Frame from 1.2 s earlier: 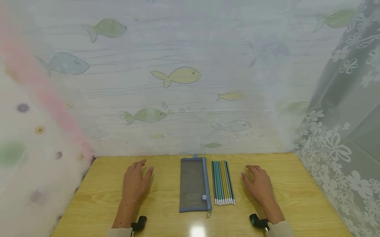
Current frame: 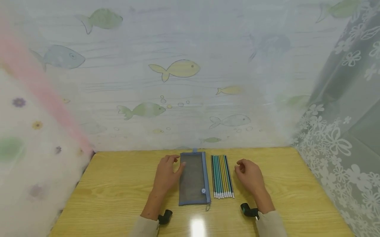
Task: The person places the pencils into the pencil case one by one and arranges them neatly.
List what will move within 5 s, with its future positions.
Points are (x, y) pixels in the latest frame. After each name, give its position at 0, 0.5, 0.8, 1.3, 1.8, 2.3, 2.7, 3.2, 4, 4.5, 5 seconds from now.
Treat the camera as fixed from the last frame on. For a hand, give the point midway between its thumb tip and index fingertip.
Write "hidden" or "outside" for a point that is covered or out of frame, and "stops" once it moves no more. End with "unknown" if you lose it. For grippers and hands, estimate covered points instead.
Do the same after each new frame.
dark striped pencil: (230, 176) (230, 176) (230, 176) (230, 176) (230, 176) (230, 176) (230, 176) (229, 173) (213, 172) (211, 173) (210, 174)
left hand: (181, 160) (194, 162) (201, 165) (204, 168) stops
right hand: (234, 165) (229, 163) (228, 166) (229, 175) (229, 176) (229, 177) (228, 175) (228, 173) (214, 172) (210, 173) (208, 172)

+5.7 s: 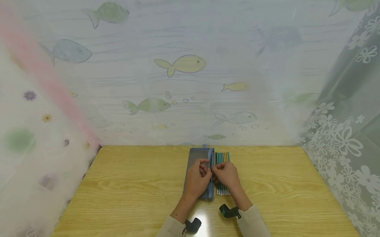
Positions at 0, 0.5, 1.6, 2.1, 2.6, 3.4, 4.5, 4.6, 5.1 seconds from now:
teal striped pencil: (231, 174) (231, 174) (231, 174) (231, 174) (232, 173) (232, 173) (229, 170) (227, 168) (215, 168)
right hand: (210, 169) (209, 169) (229, 165) (231, 169) (230, 173) (230, 173) (228, 171) (226, 170) (215, 168)

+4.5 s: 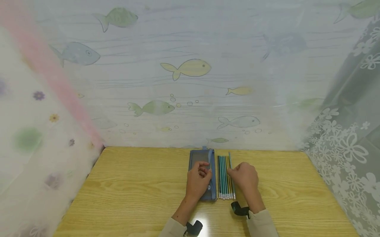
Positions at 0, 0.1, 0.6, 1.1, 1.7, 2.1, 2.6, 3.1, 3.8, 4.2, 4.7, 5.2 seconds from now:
teal striped pencil: (232, 173) (230, 172) (218, 172) (215, 173) (212, 174) hidden hidden hidden hidden hidden hidden hidden
right hand: (231, 175) (229, 174) (218, 171) (213, 169) (211, 170) (216, 168) (229, 168) (231, 171) stops

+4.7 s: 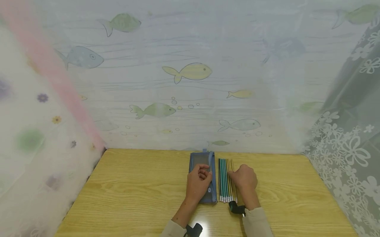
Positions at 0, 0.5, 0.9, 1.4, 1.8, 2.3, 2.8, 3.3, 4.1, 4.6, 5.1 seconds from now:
yellow striped pencil: (235, 180) (234, 179) (230, 177) (224, 176) (220, 176) (218, 175) (217, 175) (216, 176) hidden hidden hidden
right hand: (233, 175) (233, 176) (229, 175) (226, 174) (221, 174) (217, 171) (216, 172) (215, 171) (216, 170) (224, 170) (228, 172)

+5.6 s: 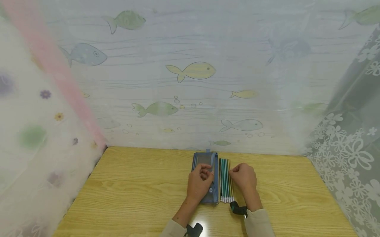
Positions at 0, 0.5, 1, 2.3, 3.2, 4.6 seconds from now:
yellow striped pencil: (232, 180) (232, 180) (234, 181) (232, 179) (226, 176) (220, 177)
right hand: (230, 173) (230, 176) (232, 176) (230, 175) (225, 172) (219, 170)

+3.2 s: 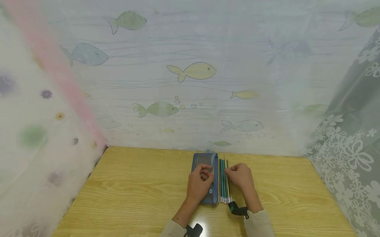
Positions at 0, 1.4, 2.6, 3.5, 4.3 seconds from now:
yellow striped pencil: (226, 177) (220, 178) (216, 177) hidden hidden
right hand: (225, 173) (219, 170) (215, 169) (226, 170) (230, 174)

